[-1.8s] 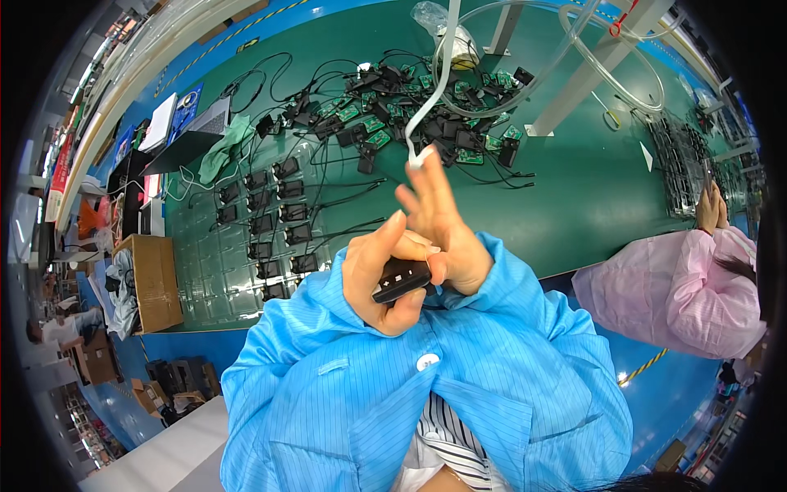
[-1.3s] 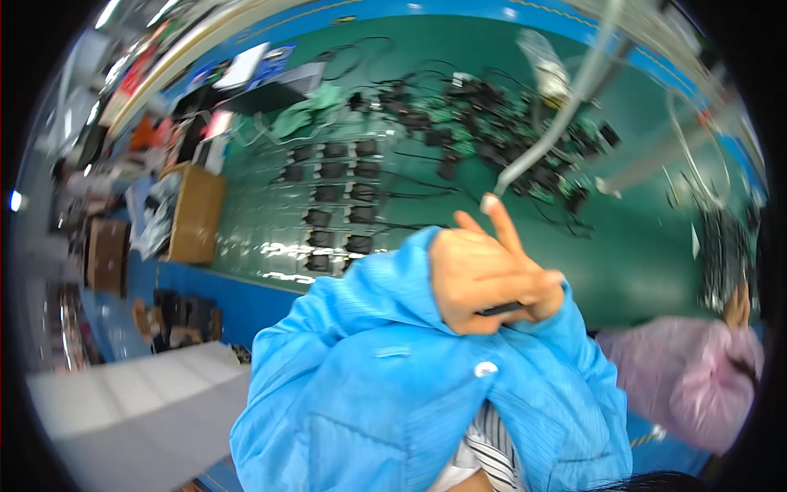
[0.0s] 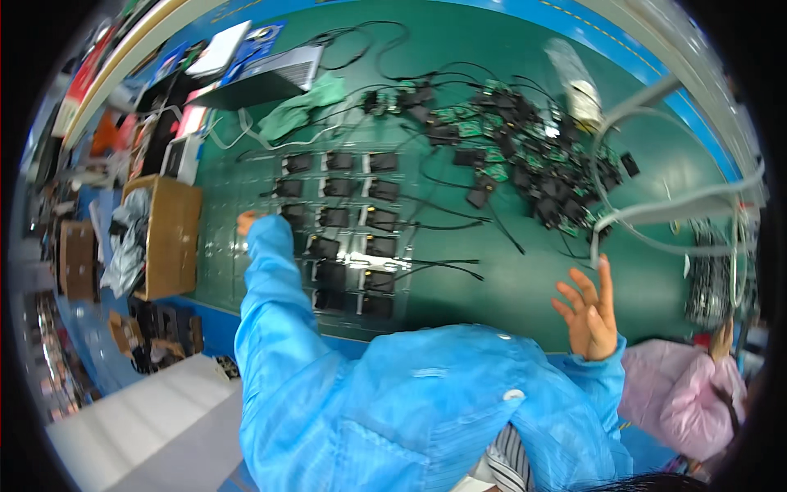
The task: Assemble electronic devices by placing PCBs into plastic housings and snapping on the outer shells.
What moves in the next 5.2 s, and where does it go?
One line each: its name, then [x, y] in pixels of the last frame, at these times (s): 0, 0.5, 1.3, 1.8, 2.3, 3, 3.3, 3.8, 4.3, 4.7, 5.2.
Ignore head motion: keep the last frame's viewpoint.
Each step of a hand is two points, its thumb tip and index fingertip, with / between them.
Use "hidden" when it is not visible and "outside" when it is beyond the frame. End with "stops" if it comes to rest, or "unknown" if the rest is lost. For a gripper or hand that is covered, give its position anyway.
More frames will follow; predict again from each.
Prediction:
black electronic device with cable: [482, 189] [484, 173] [526, 280] [569, 368] [496, 406] [541, 373] [556, 362] [564, 340] [580, 311] [572, 328] [562, 319]
long white tape strip: [670, 204] [677, 184] [637, 190] [688, 273] [640, 176] [680, 227] [697, 242] [694, 228] [713, 222] [700, 261] [679, 253]
left hand: [276, 205]/[269, 200] [472, 194]/[468, 174] [503, 279]/[519, 272] [573, 366]/[578, 382] [469, 402]/[455, 359] [553, 365]/[563, 387] [563, 339]/[574, 366] [565, 325]/[580, 344] [558, 317]/[574, 290] [561, 311]/[578, 301] [568, 313]/[575, 300]
right hand: [589, 311]/[599, 261] [604, 327]/[601, 281] [603, 313]/[620, 267] [595, 347]/[576, 290] [586, 311]/[589, 293] [594, 331]/[550, 279] [586, 356]/[578, 294] [582, 355]/[581, 281] [572, 330]/[636, 306] [557, 343]/[626, 357] [542, 348]/[585, 317]

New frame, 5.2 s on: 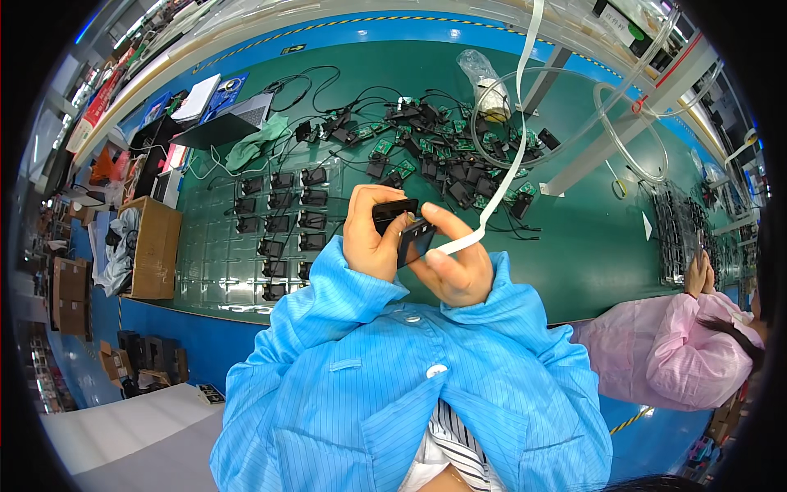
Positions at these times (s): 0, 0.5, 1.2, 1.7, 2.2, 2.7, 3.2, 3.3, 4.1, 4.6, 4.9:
black electronic device with cable: [407, 230] [411, 248] [418, 228] [404, 232] [410, 240] [418, 249] [406, 249] [405, 251] [427, 272] [424, 260] [412, 275]
long white tape strip: [521, 141] [520, 146] [518, 130] [513, 118] [507, 141] [508, 141] [506, 147] [508, 149] [492, 149] [515, 161] [493, 160]
left hand: [408, 222]/[399, 202] [405, 221]/[402, 204] [426, 230]/[425, 196] [413, 230]/[413, 203] unknown
right hand: [413, 273]/[423, 219] [423, 263]/[433, 254] [421, 252]/[441, 223] [456, 259]/[473, 206] [443, 245]/[447, 188] [442, 241]/[449, 183] [447, 244]/[449, 224] [445, 247]/[448, 237] [439, 247]/[436, 236] [454, 249]/[451, 229] [432, 253]/[433, 238]

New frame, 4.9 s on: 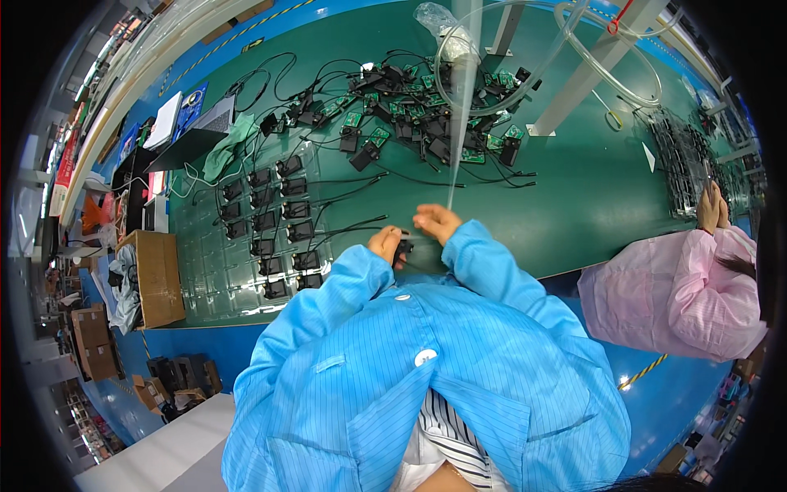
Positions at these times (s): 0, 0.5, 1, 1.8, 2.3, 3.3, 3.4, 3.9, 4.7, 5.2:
black electronic device with cable: [401, 248] [368, 231] [391, 241] [389, 254] [386, 255] [399, 279] [409, 282] [417, 303] [233, 265] [235, 260]
long white tape strip: [462, 111] [490, 116] [438, 116] [440, 119] [448, 122] [458, 92] [446, 95] [422, 122] [433, 76] [445, 75]
left hand: [396, 231]/[409, 233] [360, 217]/[379, 212] [378, 226]/[406, 219] [368, 223]/[403, 224] [375, 232]/[394, 231] [409, 297]/[383, 215] [429, 305]/[402, 220] [442, 296]/[463, 261] [213, 257]/[214, 256] [222, 220]/[211, 219]
right hand: [419, 220]/[417, 204] [536, 180]/[519, 179] [418, 244]/[416, 214] [421, 232]/[430, 235] [420, 238]/[422, 239] [415, 289]/[440, 147] [438, 280]/[427, 160] [434, 271]/[401, 196] [415, 221]/[430, 167] [417, 219]/[415, 190]

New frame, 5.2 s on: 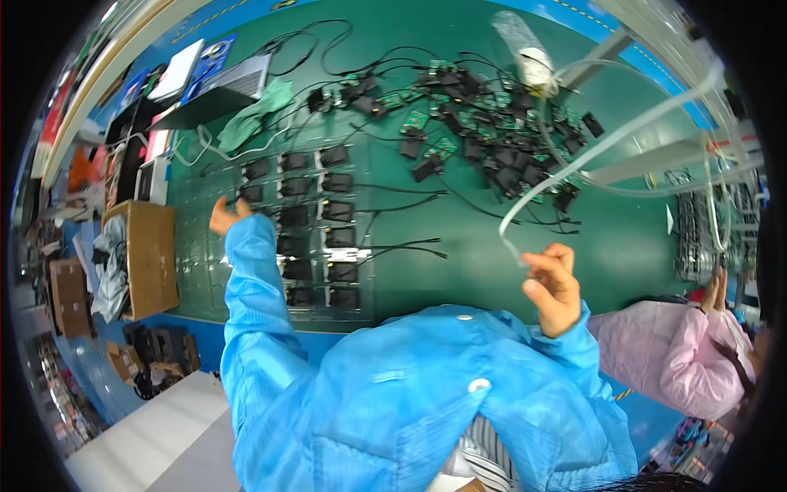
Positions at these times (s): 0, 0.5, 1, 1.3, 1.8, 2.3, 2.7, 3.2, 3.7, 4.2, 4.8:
black electronic device with cable: [433, 161] [432, 159] [486, 274] [533, 257] [514, 297] [509, 300] [534, 290] [556, 305] [532, 337] [529, 307] [504, 313]
long white tape strip: [596, 150] [599, 132] [608, 151] [605, 154] [645, 170] [632, 169] [624, 165] [644, 181] [641, 207] [625, 173] [626, 200]
left hand: [243, 202]/[230, 198] [437, 176]/[430, 166] [471, 276]/[476, 284] [484, 281]/[502, 292] [506, 279]/[493, 313] [480, 309]/[489, 274] [522, 309]/[525, 267] [535, 305]/[550, 286] [522, 308]/[535, 303] [544, 308]/[542, 276] [515, 309]/[514, 274]
right hand: [525, 285]/[527, 253] [551, 278]/[548, 265] [550, 277]/[554, 203] [515, 300]/[558, 227] [513, 331]/[527, 233] [509, 307]/[579, 260] [521, 299]/[588, 239] [519, 343]/[614, 281] [505, 356]/[573, 366] [507, 325]/[561, 299] [561, 311]/[589, 282]

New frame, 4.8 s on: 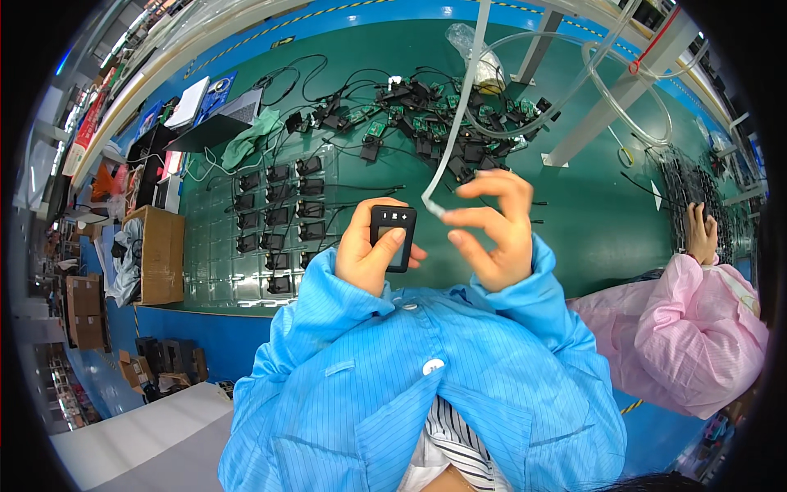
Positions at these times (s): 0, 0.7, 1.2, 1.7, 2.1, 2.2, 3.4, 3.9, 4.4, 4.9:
black electronic device with cable: [391, 237] [399, 242] [402, 245] [386, 246] [380, 246] [384, 249] [408, 268] [400, 273] [384, 286] [416, 287]
long white tape strip: [462, 105] [467, 111] [471, 117] [471, 127] [468, 128] [466, 129] [474, 138] [476, 141] [476, 136] [459, 114]
left hand: [401, 233]/[398, 204] [407, 241]/[409, 214] [410, 246]/[411, 219] [402, 235]/[398, 219] [393, 232]/[390, 217] [393, 233]/[393, 222] [390, 235]/[423, 246] [396, 247]/[412, 248] [366, 271]/[397, 259] [433, 308]/[423, 229]
right hand: [445, 228]/[451, 185] [437, 227]/[432, 173] [434, 231]/[424, 182] [431, 222]/[423, 194] [420, 236]/[422, 228] [419, 237]/[423, 227] [439, 250]/[444, 251] [437, 256]/[439, 256] [441, 249]/[445, 231] [433, 283]/[451, 170]

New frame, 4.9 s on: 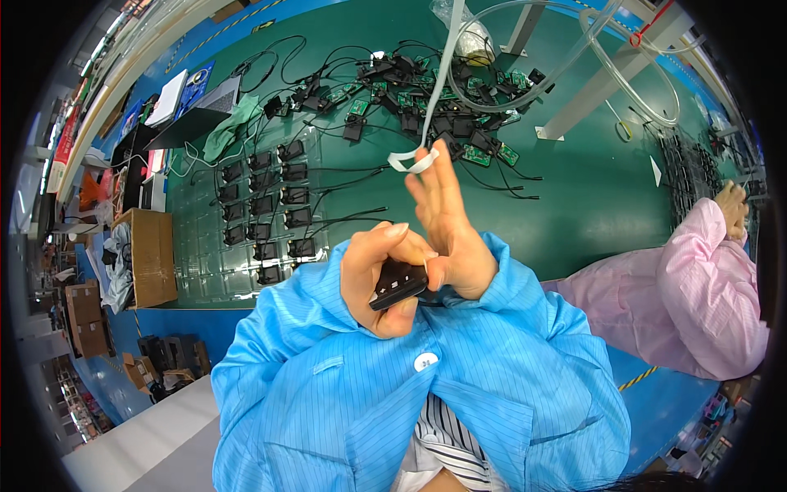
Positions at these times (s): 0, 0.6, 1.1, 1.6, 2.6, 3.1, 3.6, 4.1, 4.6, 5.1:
black electronic device with cable: [398, 284] [399, 267] [242, 267] [231, 260] [232, 257] [232, 257] [232, 257] [232, 257] hidden hidden
black electronic device with cable: [328, 100] [328, 100] [328, 100] [328, 100] [336, 103] [310, 83] [317, 176] [382, 234] [354, 223] [357, 260]
long white tape strip: [438, 89] [435, 78] [435, 78] [454, 67] [583, 77] [529, 17] [461, 20] [450, 41] [436, 41] [428, 60]
left hand: [414, 313]/[398, 226] [402, 275]/[412, 248] [223, 260]/[227, 252] [218, 248]/[219, 240] [366, 120]/[355, 111] [326, 83]/[304, 83] [277, 163]/[297, 104] [356, 209]/[358, 149] [374, 188]/[412, 172] [375, 219]/[409, 212]
right hand: [415, 282]/[432, 151] [410, 253]/[401, 173] [405, 228]/[425, 159] [415, 220]/[420, 177] [440, 209]/[429, 180] [435, 201]/[439, 149] [450, 161]/[481, 99] [418, 215]/[414, 152] [395, 244]/[441, 136] [404, 248]/[387, 217]

